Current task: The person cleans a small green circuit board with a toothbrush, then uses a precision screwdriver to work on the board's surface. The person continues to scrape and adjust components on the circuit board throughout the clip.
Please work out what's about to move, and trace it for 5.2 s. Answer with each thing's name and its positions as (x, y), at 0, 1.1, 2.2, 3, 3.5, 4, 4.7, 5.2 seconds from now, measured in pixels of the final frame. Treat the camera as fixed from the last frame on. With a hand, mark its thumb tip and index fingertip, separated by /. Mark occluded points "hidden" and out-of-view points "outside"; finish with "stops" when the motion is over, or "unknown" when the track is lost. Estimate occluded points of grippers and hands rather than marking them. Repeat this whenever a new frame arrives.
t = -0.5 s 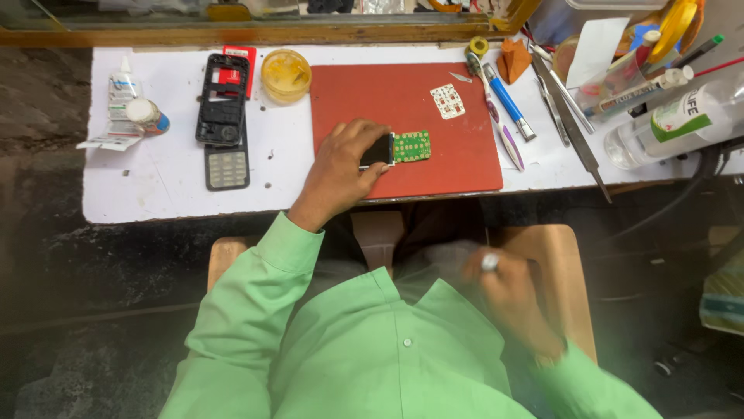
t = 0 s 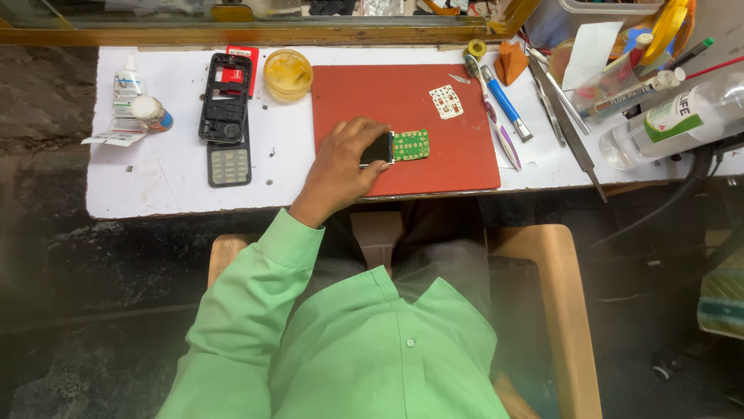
gray precision screwdriver: hidden hidden hidden hidden (506, 353) (491, 207) (483, 183) (511, 188)
left hand: (385, 167)/(388, 129) (384, 167)/(388, 128) (375, 168)/(408, 160) (378, 171)/(404, 158) (378, 167)/(385, 122) (377, 166)/(381, 122) (378, 166)/(382, 127) (378, 166)/(383, 127)
right hand: (474, 374)/(478, 374) (465, 366)/(474, 367) (458, 367)/(472, 370) (454, 367)/(471, 371) (481, 360)/(501, 358) (533, 187)/(482, 190) (452, 178)/(460, 161) (475, 174)/(485, 159)

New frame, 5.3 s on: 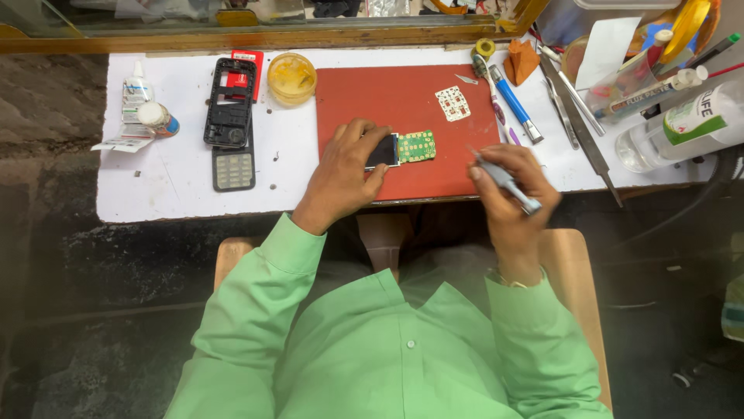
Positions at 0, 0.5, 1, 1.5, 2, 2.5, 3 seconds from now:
gray precision screwdriver: (503, 180) (462, 187) (463, 183) stops
right hand: (473, 171)/(484, 155) (438, 174)/(446, 160) stops

